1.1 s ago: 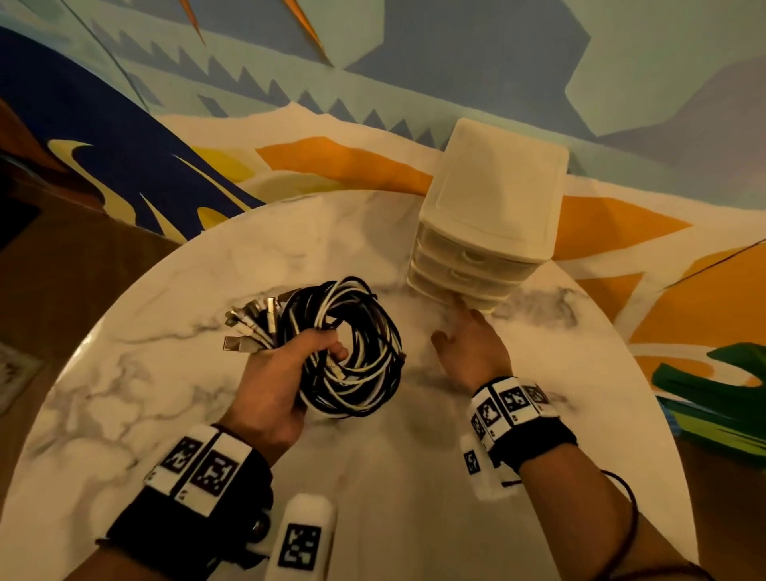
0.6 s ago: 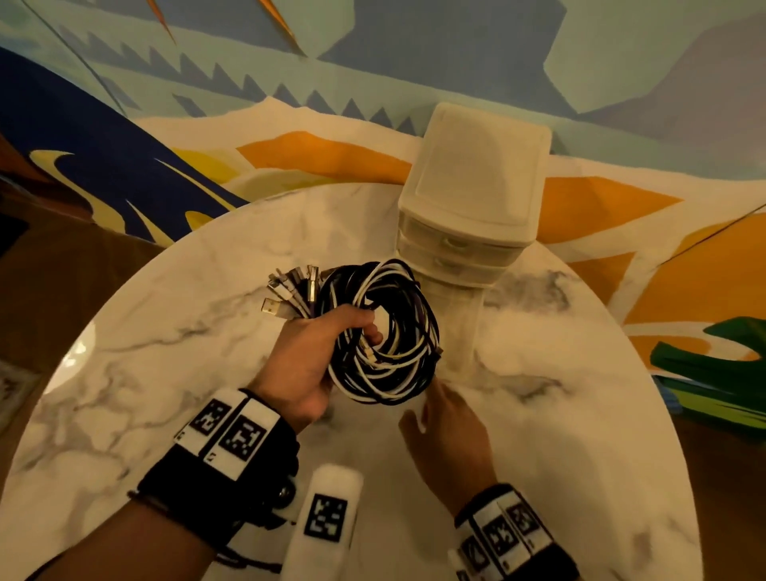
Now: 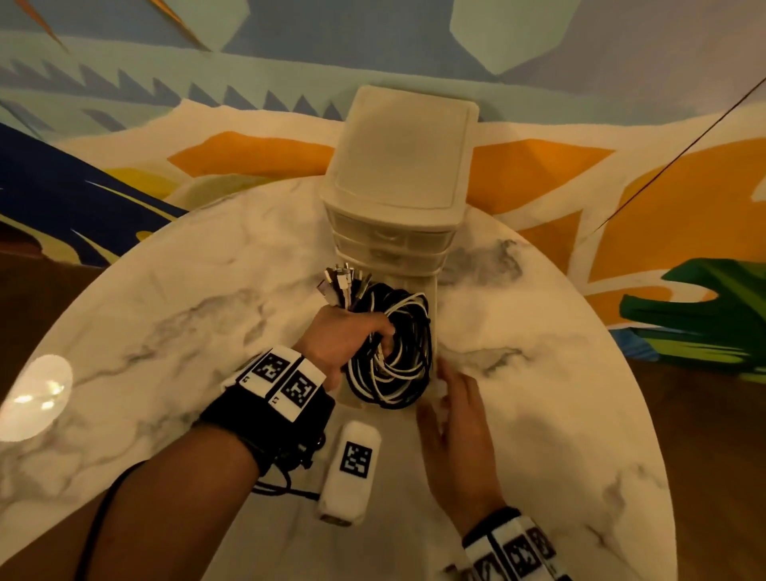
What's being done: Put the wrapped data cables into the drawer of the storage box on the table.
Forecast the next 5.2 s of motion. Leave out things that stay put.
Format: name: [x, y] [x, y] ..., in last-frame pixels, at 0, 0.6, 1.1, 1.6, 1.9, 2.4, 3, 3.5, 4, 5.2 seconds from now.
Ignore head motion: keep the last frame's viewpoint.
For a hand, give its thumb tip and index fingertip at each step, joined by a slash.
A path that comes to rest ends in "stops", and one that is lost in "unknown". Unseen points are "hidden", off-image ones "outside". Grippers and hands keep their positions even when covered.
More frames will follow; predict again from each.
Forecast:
coiled black and white data cables: [388, 344] [385, 360] [395, 362] [400, 355] [401, 355] [403, 362] [397, 348] [393, 344] [397, 323] [404, 320]
translucent plastic drawer: [395, 335] [383, 344] [383, 344] [383, 344] [383, 344] [383, 344] [383, 344] [387, 342] [391, 321] [396, 319]
left hand: [397, 329]/[392, 344] [377, 345]/[369, 338] [391, 308]/[353, 283] [401, 317]/[378, 292] [405, 313]/[373, 294] [387, 331]/[372, 293] [393, 313]/[370, 272] [385, 309]/[380, 270] [384, 299]/[384, 269] [401, 316]/[408, 281]
right hand: [421, 400]/[433, 361] [351, 312]/[326, 283] [345, 287]/[347, 284] [353, 300]/[356, 261] [350, 292]/[370, 289] [360, 305]/[350, 281] [390, 332]/[405, 275] [361, 410]/[392, 317] [366, 376]/[393, 292] [374, 374]/[403, 280]

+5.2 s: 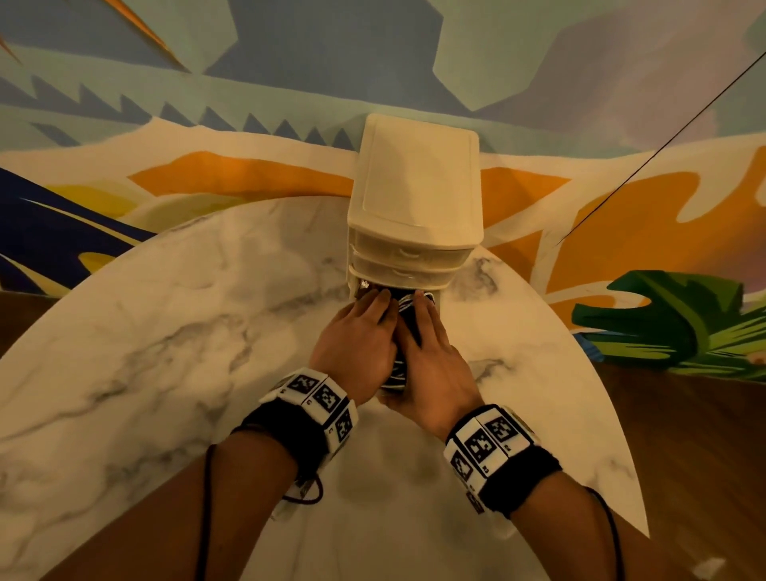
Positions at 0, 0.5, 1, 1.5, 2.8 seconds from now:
coiled black and white data cables: [397, 338] [392, 324] [402, 326] [402, 317] [407, 300]
translucent plastic drawer: [394, 338] [392, 329] [398, 332] [399, 320] [402, 307]
left hand: [395, 334]/[398, 299] [403, 341]/[389, 302] [414, 349]/[392, 310] [406, 351]/[383, 291] [381, 330]/[380, 318]
right hand: [370, 393]/[395, 299] [380, 368]/[399, 291] [382, 378]/[413, 304] [406, 360]/[426, 311] [421, 343]/[427, 354]

